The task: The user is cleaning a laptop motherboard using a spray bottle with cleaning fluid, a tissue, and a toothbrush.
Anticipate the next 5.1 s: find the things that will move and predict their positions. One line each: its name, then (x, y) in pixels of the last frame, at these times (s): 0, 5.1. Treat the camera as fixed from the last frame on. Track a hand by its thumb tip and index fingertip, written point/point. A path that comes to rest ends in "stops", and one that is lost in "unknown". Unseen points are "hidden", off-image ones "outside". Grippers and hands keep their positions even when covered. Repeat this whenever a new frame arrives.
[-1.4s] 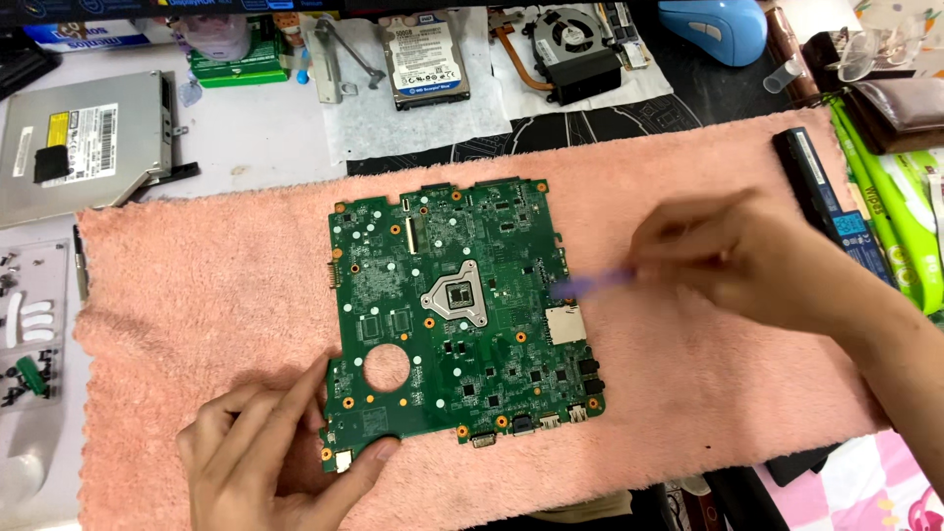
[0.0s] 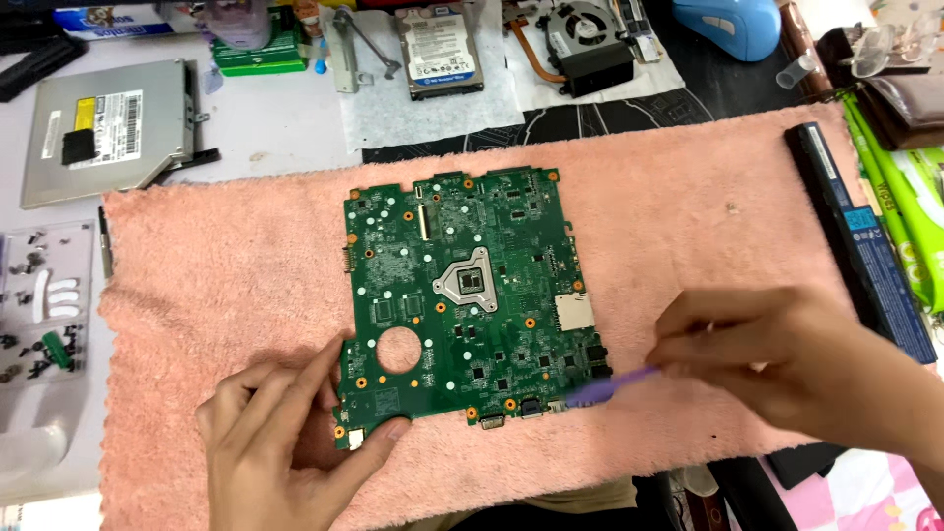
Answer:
purple toothbrush: (643, 375) (671, 276)
left hand: (403, 419)/(340, 337) (642, 432)/(637, 432)
right hand: (679, 359)/(654, 367) (901, 175)/(931, 179)

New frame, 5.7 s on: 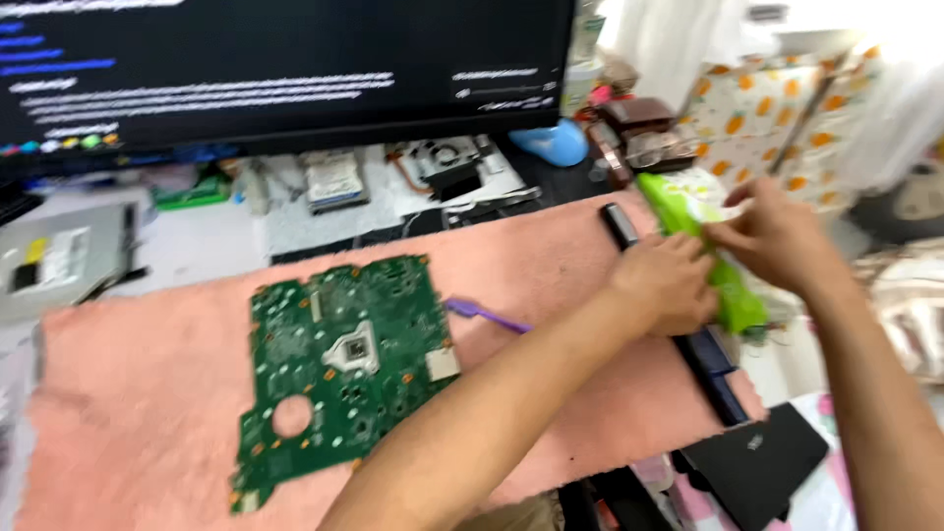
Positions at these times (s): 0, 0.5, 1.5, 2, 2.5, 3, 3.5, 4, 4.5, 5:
white wet wipe: hidden hidden hidden hidden hidden (711, 211) (707, 212) (735, 200) (722, 168) (474, 351)
left hand: (723, 288)/(711, 258) (713, 279)/(706, 243) (768, 312)/(705, 272) (739, 320)/(701, 260) (728, 308)/(708, 257) (723, 310)/(714, 246) (726, 310)/(706, 249) (724, 311)/(703, 262) (745, 296)/(738, 221) (459, 349)/(462, 393)
right hand: (709, 228)/(735, 207) (710, 231)/(730, 215) (759, 228)/(742, 221) (719, 223)/(711, 220) (711, 227)/(720, 229) (729, 222)/(737, 238) (705, 224)/(743, 249) (777, 189)/(757, 182) (822, 163)/(739, 134) (535, 353)/(524, 297)

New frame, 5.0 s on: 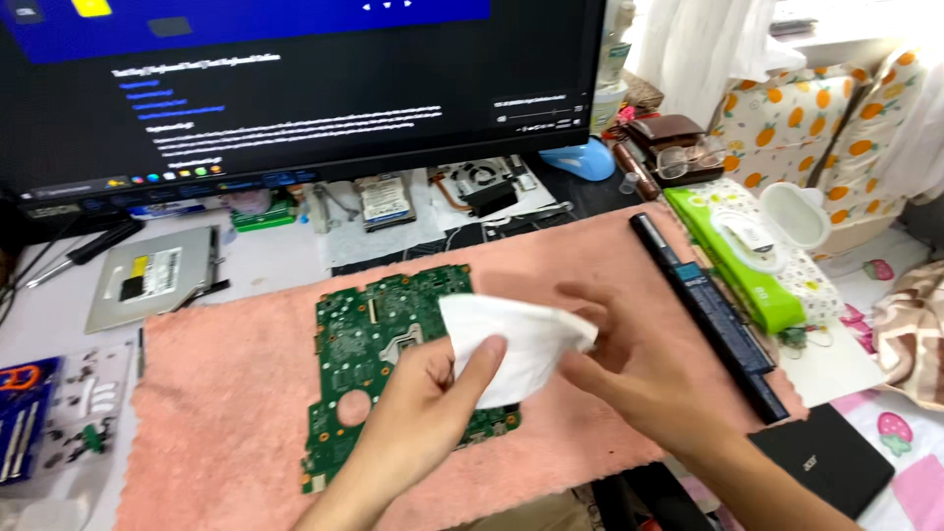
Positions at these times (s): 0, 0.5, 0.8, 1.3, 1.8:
white wet wipe: (509, 344) (391, 404) (349, 442) (331, 401) (310, 386)
left hand: (496, 340)/(499, 382) (337, 398)/(368, 398) (353, 442)/(362, 417) (284, 414)/(281, 356) (246, 379)/(271, 342)
right hand: (565, 345)/(554, 296) (460, 382)/(454, 376) (397, 415)/(382, 381) (393, 375)/(376, 369) (405, 380)/(400, 353)

